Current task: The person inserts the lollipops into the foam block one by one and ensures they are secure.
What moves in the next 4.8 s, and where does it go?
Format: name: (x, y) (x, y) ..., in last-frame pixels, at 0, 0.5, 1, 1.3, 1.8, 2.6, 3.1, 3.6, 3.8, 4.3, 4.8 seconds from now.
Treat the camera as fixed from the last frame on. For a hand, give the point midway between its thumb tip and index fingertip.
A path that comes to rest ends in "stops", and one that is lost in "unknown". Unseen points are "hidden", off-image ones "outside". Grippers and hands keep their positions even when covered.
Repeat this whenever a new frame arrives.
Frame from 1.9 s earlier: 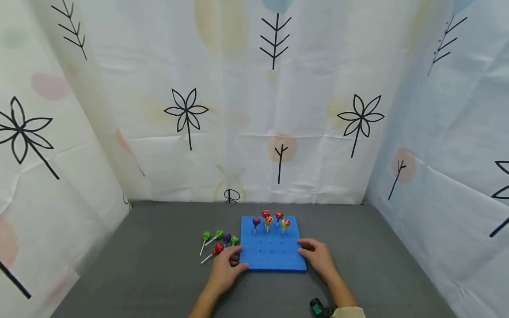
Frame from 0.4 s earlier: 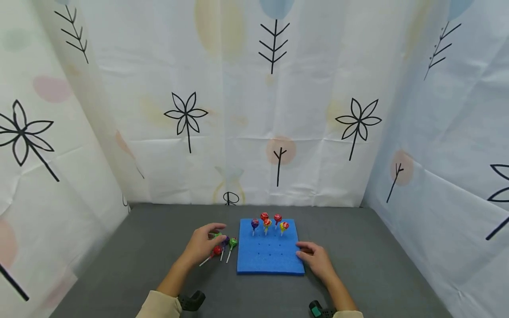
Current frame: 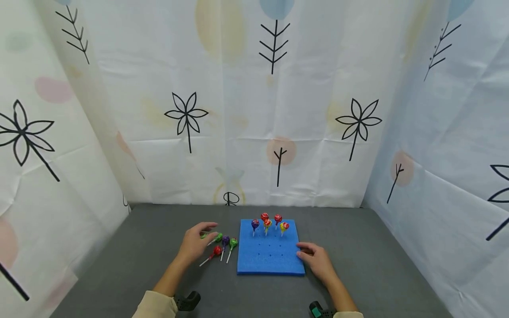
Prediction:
green lollipop: (203, 236) (203, 236) (203, 236) (203, 236) (203, 236) (206, 237) (203, 235) (199, 231) (195, 230) (196, 226) (206, 221)
left hand: (215, 231) (208, 231) (200, 236) (201, 238) (203, 237) (203, 239) (200, 237) (196, 233) (192, 228) (192, 224) (201, 221)

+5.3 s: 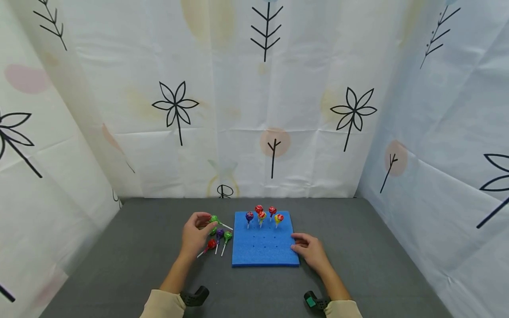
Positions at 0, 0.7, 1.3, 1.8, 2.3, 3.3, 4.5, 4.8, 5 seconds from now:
green lollipop: (216, 220) (236, 230) (249, 230) (260, 229) (268, 227) (277, 228) stops
left hand: (211, 220) (233, 230) (247, 230) (258, 228) (267, 226) (278, 229) (277, 227) (274, 227) (270, 229)

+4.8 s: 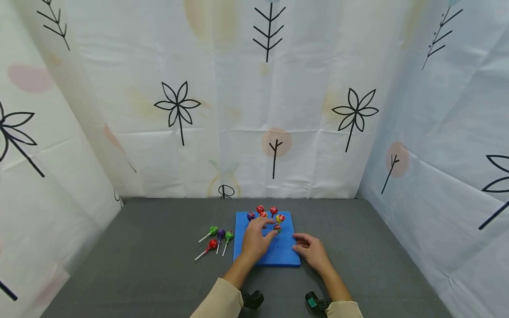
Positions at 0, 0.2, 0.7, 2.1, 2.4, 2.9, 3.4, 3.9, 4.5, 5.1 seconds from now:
left hand: (275, 227) (271, 229) (257, 232) (221, 229) (219, 231) (218, 232) (217, 232) (215, 233) (214, 232) (219, 224)

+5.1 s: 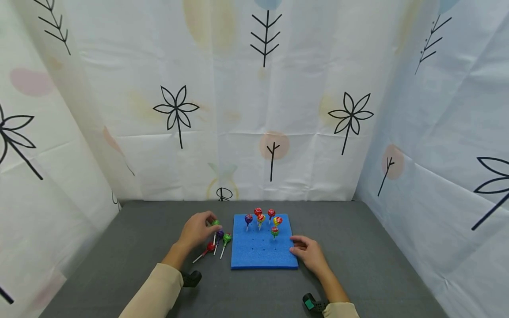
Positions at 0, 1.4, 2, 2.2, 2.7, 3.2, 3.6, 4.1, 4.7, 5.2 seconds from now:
green lollipop: (216, 224) (234, 230) (243, 234) (244, 235) (249, 234) (253, 235) (254, 235) (257, 235) (259, 236) (262, 236)
left hand: (217, 226) (233, 232) (241, 236) (242, 236) (247, 236) (251, 237) (252, 237) (255, 237) (259, 237) (262, 237)

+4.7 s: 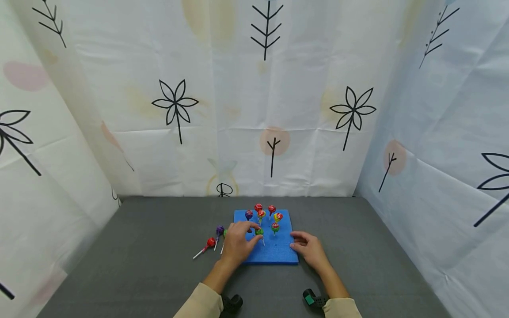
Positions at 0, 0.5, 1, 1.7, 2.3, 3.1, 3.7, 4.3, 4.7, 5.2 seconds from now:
left hand: (259, 234) (262, 233) (263, 234) (263, 236) (262, 237) (240, 233) (230, 228) (227, 227) (223, 230) (221, 231)

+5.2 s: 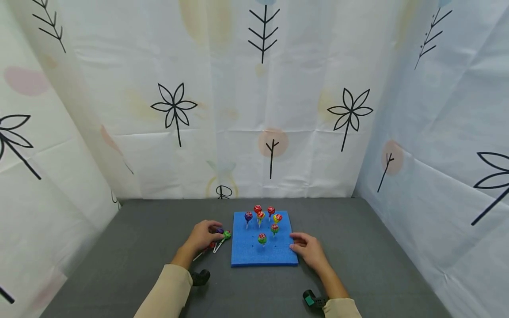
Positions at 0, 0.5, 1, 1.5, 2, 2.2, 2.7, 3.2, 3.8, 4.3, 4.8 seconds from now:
purple lollipop: (220, 231) (220, 231) (220, 229) (221, 222) (229, 218) (233, 220) (243, 221) (251, 223) (254, 224) (256, 224) (258, 222)
left hand: (220, 233) (221, 234) (220, 231) (221, 223) (228, 218) (232, 220) (240, 221) (251, 224) (254, 224) stops

